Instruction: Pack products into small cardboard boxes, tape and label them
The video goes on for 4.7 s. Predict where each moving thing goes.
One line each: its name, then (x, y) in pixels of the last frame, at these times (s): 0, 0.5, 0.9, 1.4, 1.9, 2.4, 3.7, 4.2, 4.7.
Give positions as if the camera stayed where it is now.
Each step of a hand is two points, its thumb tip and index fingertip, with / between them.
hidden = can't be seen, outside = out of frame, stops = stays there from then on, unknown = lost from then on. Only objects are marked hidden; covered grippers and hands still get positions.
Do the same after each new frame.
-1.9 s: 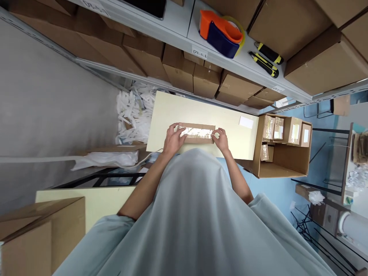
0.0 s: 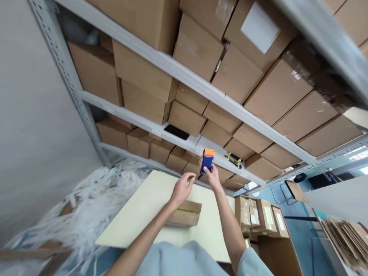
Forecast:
orange and blue tape dispenser: (207, 161) (197, 193) (191, 201) (186, 209) (196, 210) (198, 212) (191, 209) (187, 207) (188, 208)
left hand: (193, 177)/(196, 178) (185, 208)/(186, 205) (177, 216)/(181, 212) (174, 203)/(179, 197) (174, 216)/(182, 212) (170, 224)/(185, 220) (165, 209)/(163, 212) (171, 211)/(166, 215) (171, 211)/(169, 212)
right hand: (203, 166)/(204, 163) (190, 203)/(192, 196) (182, 210)/(181, 208) (182, 225)/(183, 219) (194, 222)/(194, 223) (197, 222)/(197, 222) (190, 214)/(196, 216) (185, 215)/(193, 214) (184, 216)/(194, 218)

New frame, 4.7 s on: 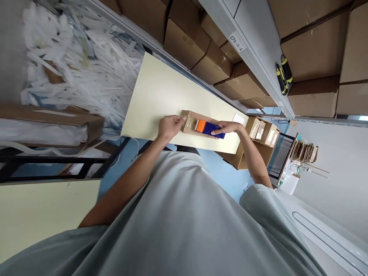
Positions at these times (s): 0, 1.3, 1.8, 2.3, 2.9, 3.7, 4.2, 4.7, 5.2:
orange and blue tape dispenser: (210, 128) (241, 136) (229, 133) (224, 132) (265, 83) (266, 44) stops
right hand: (209, 138)/(215, 138) (242, 143)/(240, 142) (226, 139)/(229, 139) (221, 137)/(222, 138) (261, 94)/(262, 88) (237, 104)/(243, 91) (207, 128)/(213, 124) (216, 128)/(214, 124) (215, 135)/(214, 131)

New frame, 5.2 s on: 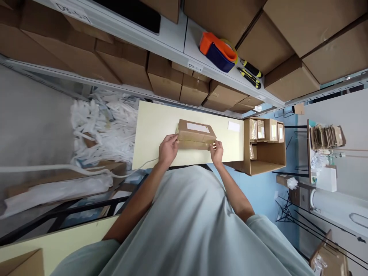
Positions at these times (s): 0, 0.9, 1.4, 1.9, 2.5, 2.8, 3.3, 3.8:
orange and blue tape dispenser: (219, 52) (219, 52) (214, 44) (210, 133) (212, 148) (212, 155) (222, 157) (223, 154)
left hand: (177, 142)/(181, 135) (199, 101)/(197, 84) (211, 114)/(213, 100) (211, 148)/(208, 146) (212, 162)/(210, 159) (211, 171)/(203, 163) (217, 170)/(221, 168) (214, 169)/(215, 168)
right hand: (212, 145)/(211, 141) (228, 71)/(227, 58) (216, 60)/(218, 51) (213, 140)/(207, 136) (213, 158)/(205, 157) (214, 168)/(212, 160) (223, 163)/(221, 159) (223, 162)/(221, 158)

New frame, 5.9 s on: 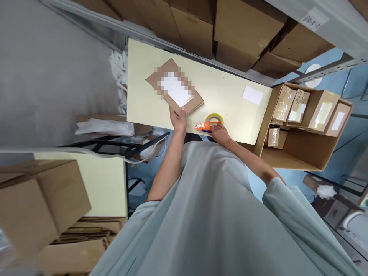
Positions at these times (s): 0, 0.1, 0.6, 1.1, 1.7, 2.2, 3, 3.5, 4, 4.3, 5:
small cardboard box: hidden (175, 88) (179, 88) (178, 92) (181, 94) (182, 98) (181, 100) (182, 102) (178, 101) (160, 106) (160, 106)
orange and blue tape dispenser: (210, 124) (211, 123) (232, 102) (208, 111) (200, 123) (231, 119) (208, 121) (223, 103) (214, 90) (210, 67) outside
right hand: (208, 132)/(212, 128) (208, 132)/(212, 128) (230, 110)/(233, 108) (210, 117)/(210, 113) (205, 126)/(201, 125) (229, 125)/(229, 122) (213, 125)/(207, 124) (218, 108)/(220, 106) (205, 98)/(208, 94) (205, 70)/(213, 64) outside

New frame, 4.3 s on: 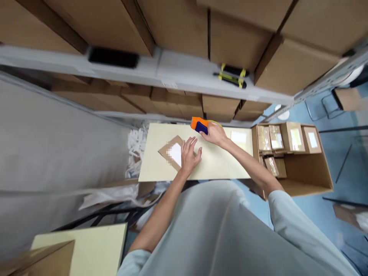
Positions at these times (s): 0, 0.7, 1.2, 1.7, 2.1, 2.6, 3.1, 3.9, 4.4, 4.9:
small cardboard box: (175, 153) (175, 153) (182, 155) (182, 155) (182, 157) (185, 160) (186, 155) (189, 152) (203, 148) (208, 150)
orange and blue tape dispenser: (204, 126) (187, 68) hidden hidden hidden hidden (195, 75) stops
left hand: (200, 147)/(198, 138) (186, 113)/(188, 103) (195, 168)/(192, 159) (197, 173)/(194, 159) (204, 173)/(198, 159) (171, 146)/(163, 146) (174, 149)/(173, 149) (180, 150)/(181, 151) (192, 154)/(191, 149) (200, 158)/(192, 147)
right hand: (200, 130)/(205, 125) (184, 73)/(187, 68) (207, 160)/(208, 158) unknown

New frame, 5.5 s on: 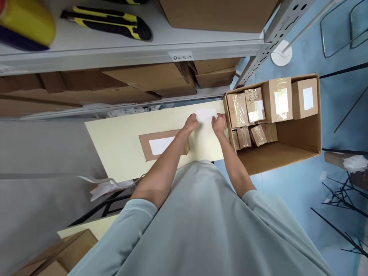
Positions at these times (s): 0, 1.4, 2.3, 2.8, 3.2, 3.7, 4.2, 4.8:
white label: (205, 117) (190, 117) (192, 119) (190, 118) (188, 118) (189, 118) (192, 120) (174, 126)
left hand: (199, 121)/(199, 114) (182, 115)/(182, 119) (184, 120)/(186, 124) (182, 118)/(180, 119) (178, 115)/(178, 118) (178, 115)/(178, 118) (185, 118)/(184, 121) (165, 123)/(165, 129)
right hand: (213, 116)/(215, 114) (199, 122)/(197, 111) (199, 119)/(197, 110) (197, 115)/(198, 109) (193, 108)/(200, 106) (196, 109)/(202, 106) stops

